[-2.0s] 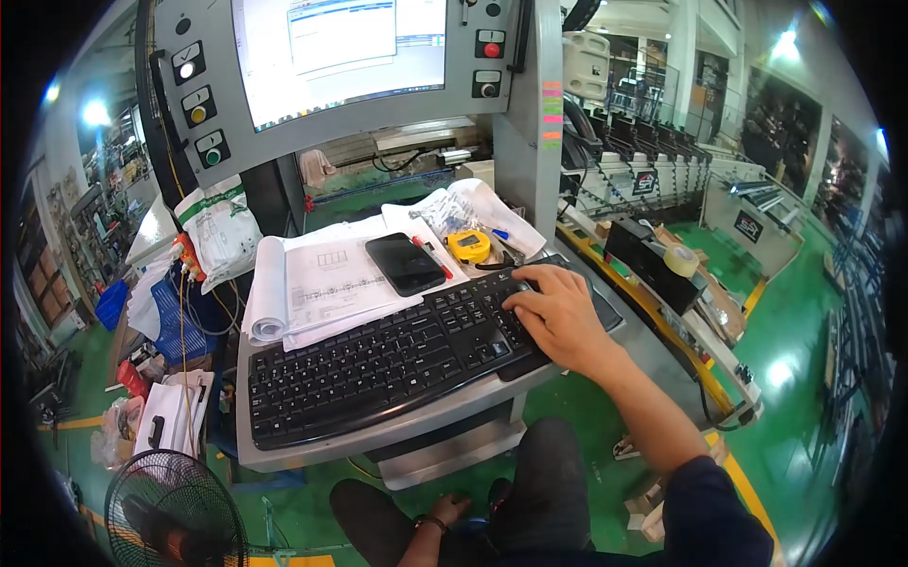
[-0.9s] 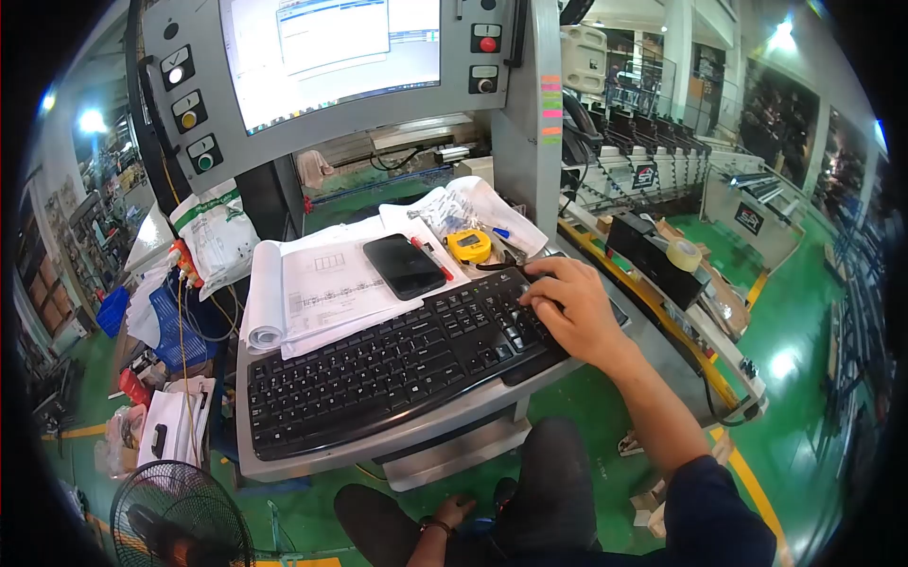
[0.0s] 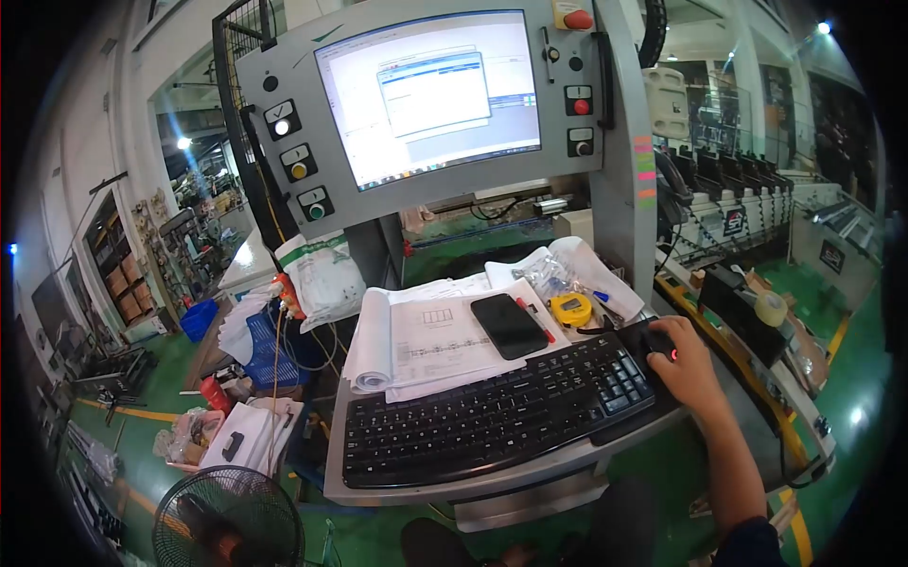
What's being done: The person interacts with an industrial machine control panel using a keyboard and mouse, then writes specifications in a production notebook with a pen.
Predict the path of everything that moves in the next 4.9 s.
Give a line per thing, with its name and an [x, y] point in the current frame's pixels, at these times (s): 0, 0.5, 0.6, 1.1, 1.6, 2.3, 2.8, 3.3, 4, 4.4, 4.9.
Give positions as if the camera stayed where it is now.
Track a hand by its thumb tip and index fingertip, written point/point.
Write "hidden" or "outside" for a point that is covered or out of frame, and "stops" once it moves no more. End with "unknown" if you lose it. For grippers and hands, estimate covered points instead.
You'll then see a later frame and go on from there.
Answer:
left hand: [537, 545]/[533, 535] [542, 547]/[537, 540] [540, 546]/[533, 540] [542, 546]/[536, 539] [539, 546]/[533, 542] [619, 488]/[630, 444] [629, 435]/[622, 385] [628, 439]/[619, 392] stops

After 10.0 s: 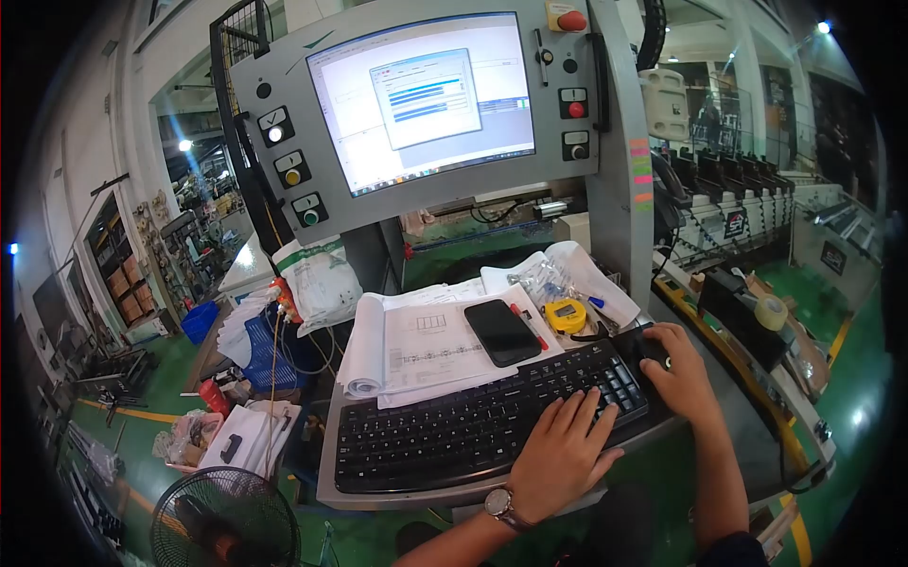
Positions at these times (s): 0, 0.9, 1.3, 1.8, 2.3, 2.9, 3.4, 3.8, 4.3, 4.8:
right hand: [649, 364]/[651, 334] [639, 366]/[644, 335] [640, 382]/[635, 374] [626, 377]/[616, 374] [619, 382]/[606, 375] [631, 381]/[622, 377] [639, 386]/[632, 381] [636, 393]/[629, 387] [647, 365]/[655, 321] [645, 370]/[648, 333]

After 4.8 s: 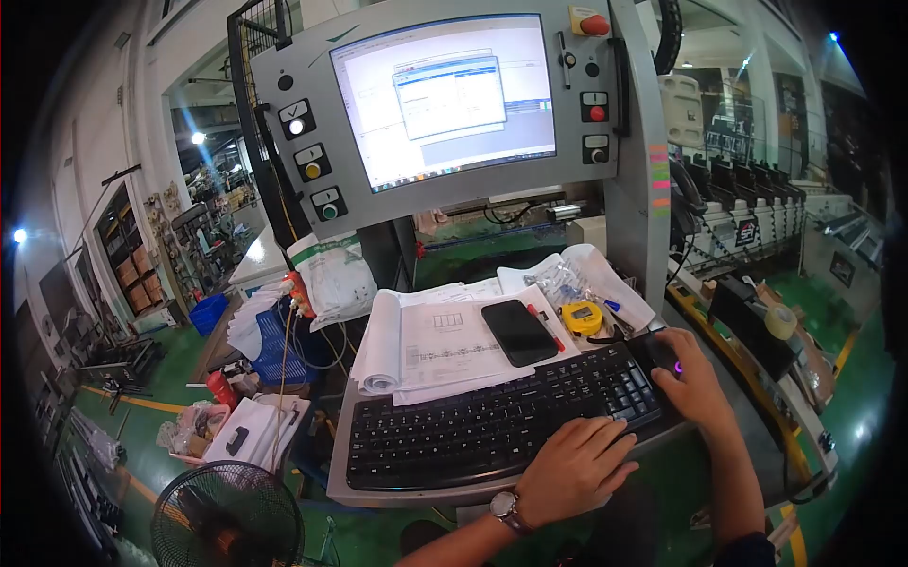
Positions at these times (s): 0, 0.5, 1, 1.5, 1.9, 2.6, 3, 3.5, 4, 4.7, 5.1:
left hand: [630, 468]/[632, 437] [630, 468]/[632, 436] [630, 465]/[632, 434] [630, 462]/[631, 431] [627, 460]/[632, 430] [650, 457]/[656, 407] [648, 456]/[655, 407] [648, 459]/[651, 412] [647, 459]/[651, 419] [548, 558]/[545, 546] [537, 553]/[536, 545]

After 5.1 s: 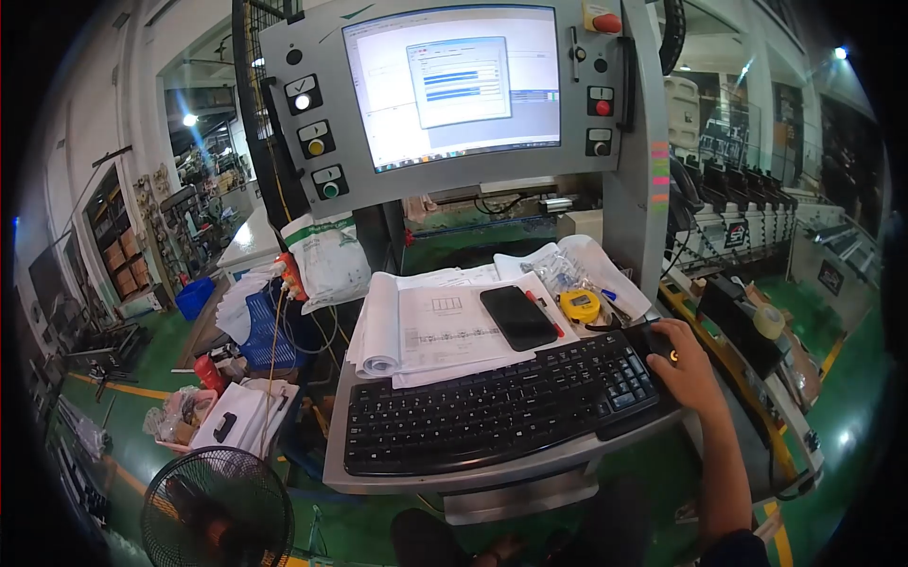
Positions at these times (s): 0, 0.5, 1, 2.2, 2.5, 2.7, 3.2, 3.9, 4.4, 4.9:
right hand: [656, 359]/[659, 328] [655, 359]/[658, 327] [655, 358]/[659, 327] [659, 361]/[660, 330] [658, 360]/[659, 331] [658, 359]/[659, 332] [657, 360]/[660, 328] [655, 367]/[647, 362] [632, 387]/[626, 380] [650, 383]/[645, 377]

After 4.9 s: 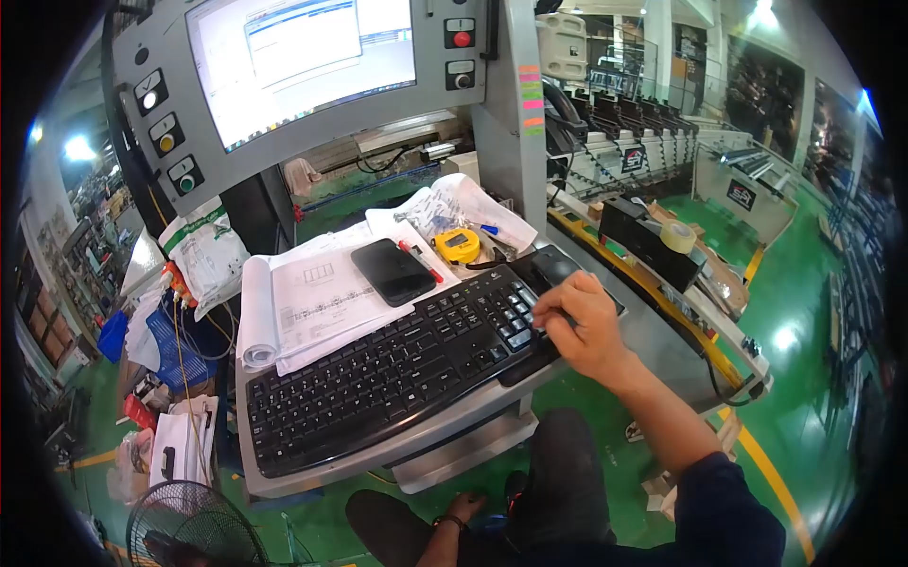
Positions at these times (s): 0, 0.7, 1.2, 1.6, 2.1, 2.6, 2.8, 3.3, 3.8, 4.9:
right hand: [546, 317]/[538, 311] [551, 288]/[551, 251] [548, 289]/[548, 254] [546, 288]/[546, 254] [546, 288]/[546, 256] [554, 289]/[555, 252] [558, 291]/[555, 254] [553, 289]/[552, 256] stops

